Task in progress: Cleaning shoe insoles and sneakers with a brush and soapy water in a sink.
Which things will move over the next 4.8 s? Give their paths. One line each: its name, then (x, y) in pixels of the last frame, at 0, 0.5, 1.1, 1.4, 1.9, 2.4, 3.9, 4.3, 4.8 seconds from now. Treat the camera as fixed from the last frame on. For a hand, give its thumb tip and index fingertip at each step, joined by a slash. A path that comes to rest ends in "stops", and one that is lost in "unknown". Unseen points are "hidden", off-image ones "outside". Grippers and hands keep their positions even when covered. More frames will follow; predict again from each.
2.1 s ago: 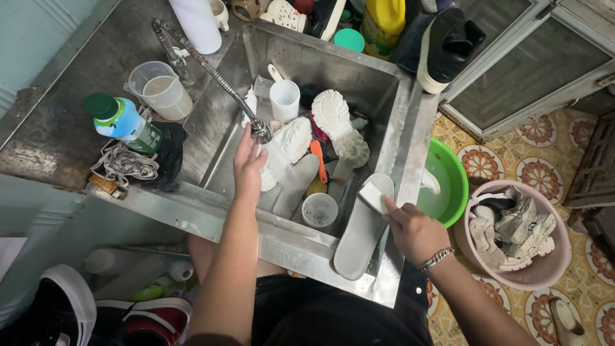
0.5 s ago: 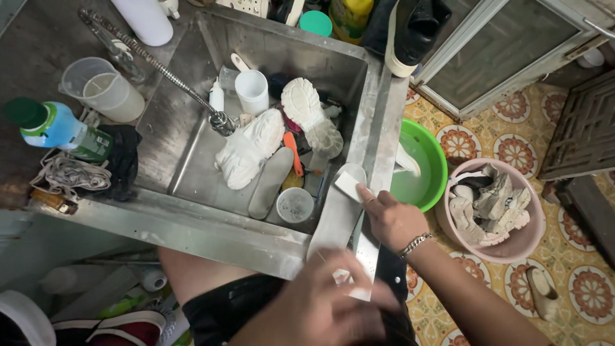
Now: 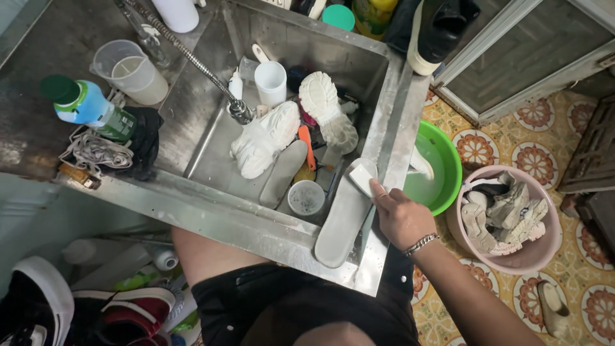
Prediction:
light grey insole: (345, 213) (345, 213) (346, 217) (348, 211) (348, 208) (349, 214) (357, 209) stops
white scrubbing brush: (364, 180) (360, 181) (360, 184) (355, 193) (333, 206) (347, 177) (379, 156) (363, 177) (359, 202)
right hand: (375, 203)/(370, 185) (372, 205)/(366, 187) (373, 205)/(367, 185) (376, 214)/(361, 188) (368, 223)/(352, 210) (367, 201)/(358, 193) (395, 177)/(389, 156) (383, 206)/(373, 181) (378, 225)/(366, 200)

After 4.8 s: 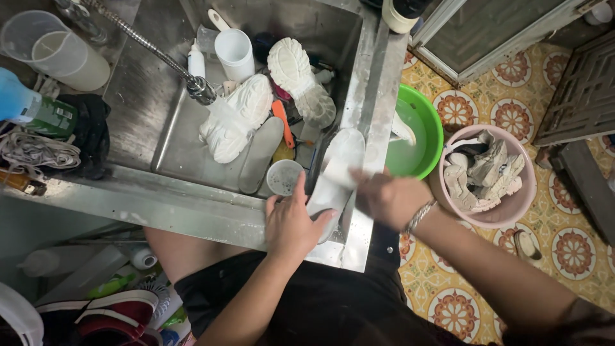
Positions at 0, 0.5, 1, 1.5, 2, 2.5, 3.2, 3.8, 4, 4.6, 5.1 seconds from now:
light grey insole: (335, 185) (335, 182) (329, 186) (327, 193) (319, 194) (321, 198) (326, 192) (343, 183) (343, 182) (329, 176) (328, 172)
white scrubbing brush: (340, 174) (330, 199) (334, 186) (334, 203) (327, 221) (318, 247) (328, 214) (336, 205) (337, 203) (329, 222) (347, 209)
left hand: (333, 214)/(300, 172) (331, 217)/(302, 170) (332, 225)/(309, 175) (327, 260)/(316, 184) (330, 264)/(311, 201) (330, 269)/(314, 201) (330, 265)/(311, 201) (328, 235)/(323, 189) (324, 226)/(318, 194) (334, 237)/(326, 204) (331, 239)/(324, 199)
right hand: (361, 196)/(347, 171) (356, 219)/(346, 185) (364, 209)/(349, 187) (354, 237)/(345, 216) (349, 240)/(336, 220) (349, 260)/(331, 237) (349, 240)/(333, 219) (356, 229)/(342, 207) (353, 225)/(346, 203) (346, 244)/(339, 220) (365, 242)/(354, 221)

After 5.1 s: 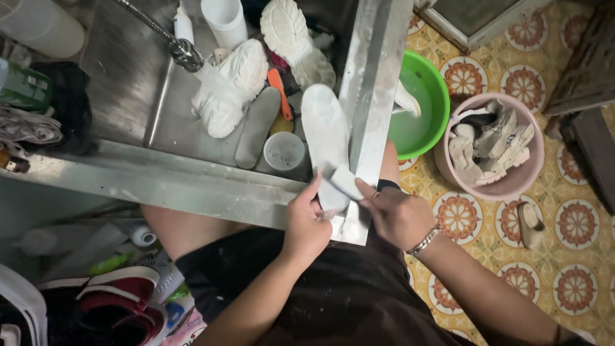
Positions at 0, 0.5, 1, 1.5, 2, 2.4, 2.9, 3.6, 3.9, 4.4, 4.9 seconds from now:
light grey insole: (327, 144) (330, 151) (331, 156) (295, 173) (212, 196) (219, 205) (231, 192) (230, 195) (219, 197) (231, 189) (224, 193)
white scrubbing brush: (347, 183) (350, 188) (354, 199) (338, 138) (306, 148) (286, 154) (253, 206) (262, 186) (260, 182) (255, 205) (247, 201)
left hand: (331, 214)/(323, 173) (333, 213)/(326, 173) (335, 212)/(325, 171) (297, 213)/(280, 175) (236, 236)/(207, 216) (235, 244)/(220, 211) (249, 229)/(234, 195) (246, 228)/(235, 193) (238, 226)/(214, 193) (247, 227)/(232, 191) (246, 225)/(216, 189)
right hand: (366, 216)/(354, 195) (367, 215)/(355, 195) (373, 220)/(364, 202) (356, 164)/(349, 141) (290, 164)/(290, 160) (308, 160)/(295, 144) (275, 220)/(255, 198) (284, 195)/(268, 182) (280, 192)/(261, 176) (277, 216)/(259, 199) (273, 215)/(267, 212)

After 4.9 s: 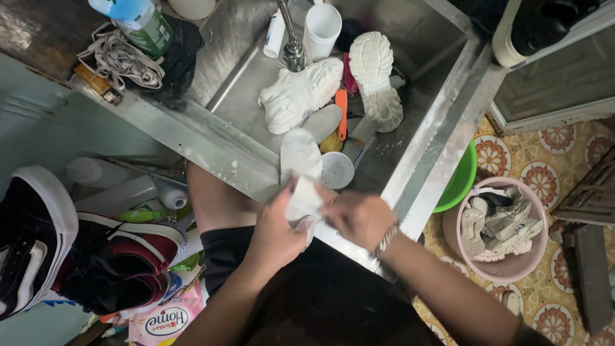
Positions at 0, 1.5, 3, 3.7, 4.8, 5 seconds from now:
light grey insole: (300, 179) (301, 173) (310, 78) (309, 81) (294, 60) (306, 85)
white scrubbing brush: (309, 193) (301, 201) (402, 171) (399, 166) (406, 163) (406, 164)
left hand: (307, 216)/(296, 172) (309, 215)/(289, 164) (313, 95)/(310, 77) (302, 64)/(320, 69) (290, 64)/(304, 71) (293, 65)/(293, 73)
right hand: (329, 216)/(324, 211) (316, 219)/(309, 197) (403, 194)/(416, 171) (401, 188)/(413, 165) (407, 186)/(419, 161) (407, 186)/(419, 161)

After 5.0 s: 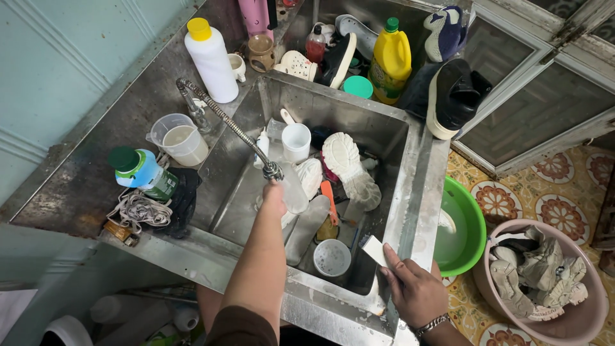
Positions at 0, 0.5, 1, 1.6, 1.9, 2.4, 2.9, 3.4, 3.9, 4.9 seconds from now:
light grey insole: (290, 188) (296, 196) (294, 207) (296, 208) (300, 210) (296, 204) (302, 212) (299, 206) (295, 200) (294, 184)

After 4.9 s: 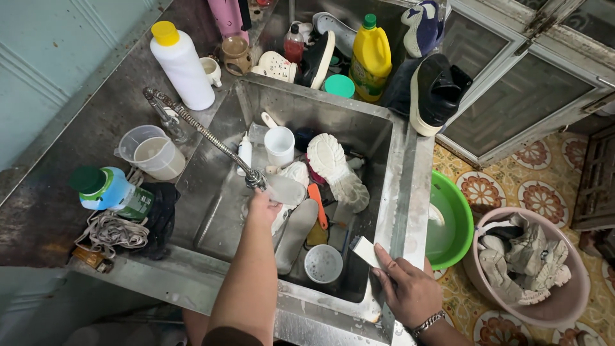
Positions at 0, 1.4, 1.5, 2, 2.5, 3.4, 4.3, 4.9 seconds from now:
light grey insole: (282, 189) (227, 208) (227, 210) (235, 205) stops
white scrubbing brush: (366, 251) (368, 250) (367, 252) (364, 251) (373, 250) hidden (342, 293) (338, 289)
white chunky-soled sneaker: (337, 172) (337, 172) (337, 172) (337, 172) (325, 177) (283, 278) (332, 301) (335, 298)
left hand: (266, 188)/(269, 185) (240, 189)/(240, 194) (226, 200)/(230, 220) (348, 201)/(326, 191) (343, 189)/(309, 191) outside/(236, 299) outside/(297, 299) outside/(303, 299)
right hand: (375, 272)/(376, 245) (378, 271)/(378, 245) (377, 270)/(378, 245) (374, 269)/(376, 243) (383, 268)/(387, 241) (289, 244)/(284, 233) (368, 322)/(350, 286) (363, 328)/(349, 316)

